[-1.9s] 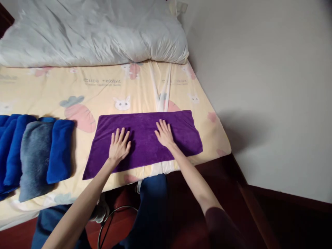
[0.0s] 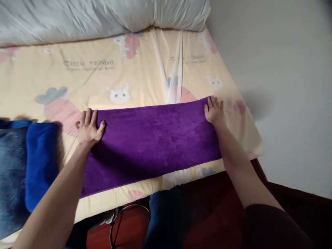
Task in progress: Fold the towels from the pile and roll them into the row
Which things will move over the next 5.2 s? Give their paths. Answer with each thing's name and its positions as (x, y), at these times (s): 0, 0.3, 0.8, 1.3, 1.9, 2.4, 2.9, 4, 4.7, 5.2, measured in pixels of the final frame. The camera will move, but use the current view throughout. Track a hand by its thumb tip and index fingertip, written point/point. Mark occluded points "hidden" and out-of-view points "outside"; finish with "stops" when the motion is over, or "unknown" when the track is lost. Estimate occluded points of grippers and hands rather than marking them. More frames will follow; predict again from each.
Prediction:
left hand: (105, 121)/(96, 110) (104, 122)/(96, 110) (101, 127)/(93, 115) (87, 212)/(80, 193) (90, 240)/(78, 223) (94, 239)/(78, 225) (96, 212)/(98, 206) (158, 105)/(155, 103) (159, 100)/(156, 100) (152, 76)/(151, 78)
right hand: (205, 105)/(209, 96) (208, 136)/(210, 125) (215, 140)/(218, 130) (223, 162)/(228, 153) (164, 217)/(160, 205) (163, 200)/(161, 186) (166, 186)/(170, 171) (166, 183)/(166, 181) (171, 193)/(165, 185) outside/(169, 214)

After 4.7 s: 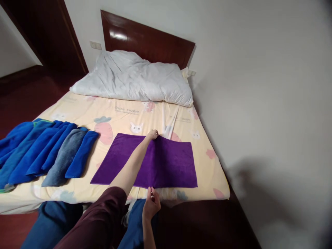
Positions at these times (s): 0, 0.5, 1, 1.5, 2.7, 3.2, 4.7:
purple towel: (151, 161) (153, 158) (153, 129) (134, 132) (116, 152) (111, 190) (130, 158)
left hand: (159, 136)/(158, 135) (157, 125)/(157, 126) (108, 79)/(113, 83) outside outside outside (87, 177)/(88, 178)
right hand: (152, 189)/(149, 188) (153, 197)/(148, 189) (206, 162)/(211, 158) (208, 143)/(232, 154) (175, 232)/(198, 191) (178, 246)/(196, 212) (147, 189)/(149, 188)

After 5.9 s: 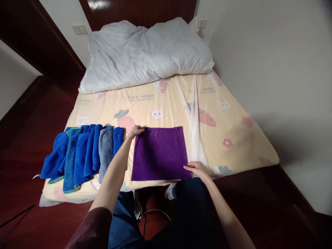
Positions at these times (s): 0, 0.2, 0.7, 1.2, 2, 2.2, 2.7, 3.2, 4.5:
left hand: (144, 131)/(144, 129) (145, 133)/(145, 128) (140, 126)/(138, 124) (145, 136)/(142, 129) (138, 124)/(137, 123) (150, 134)/(149, 127) (146, 133)/(143, 126) (152, 158)/(152, 149) (134, 180)/(142, 170)

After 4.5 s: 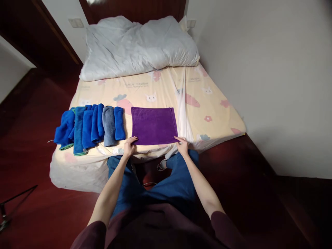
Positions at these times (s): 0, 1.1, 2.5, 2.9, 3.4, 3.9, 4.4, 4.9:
purple towel: (154, 126) (153, 126) (153, 127) (153, 128) (153, 126) (152, 127) (152, 134) (152, 134)
left hand: (133, 145)/(139, 139) (131, 140)/(132, 140) (132, 137)/(132, 138) (135, 140)/(137, 135) (139, 144)/(139, 136) (135, 142)/(138, 136) (133, 153)/(137, 144) (131, 152)/(137, 146)
right hand: (178, 142)/(174, 137) (177, 138)/(180, 143) (177, 134)/(178, 140) (176, 134)/(177, 133) (167, 142)/(164, 134) (176, 140)/(169, 134) (179, 147)/(171, 140) (179, 143)/(175, 139)

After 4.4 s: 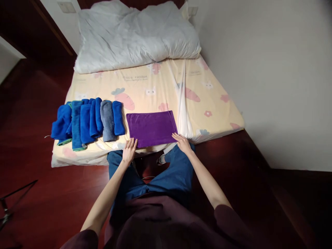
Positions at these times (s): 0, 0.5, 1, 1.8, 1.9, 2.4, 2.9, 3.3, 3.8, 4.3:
left hand: (133, 148)/(137, 139) (131, 147)/(136, 141) (133, 139)/(131, 140) (133, 140)/(129, 136) (134, 142)/(131, 136) (141, 144)/(143, 135) (136, 141)/(142, 135) (132, 146)/(137, 138) (132, 138)/(132, 135) (133, 139)/(131, 134)
right hand: (179, 142)/(171, 135) (178, 137)/(175, 134) (178, 132)/(177, 134) (179, 132)/(180, 128) (179, 134)/(181, 127) (172, 138)/(169, 131) (175, 136)/(168, 131) (176, 138)/(172, 133) (176, 130)/(176, 132) (177, 131)/(177, 126)

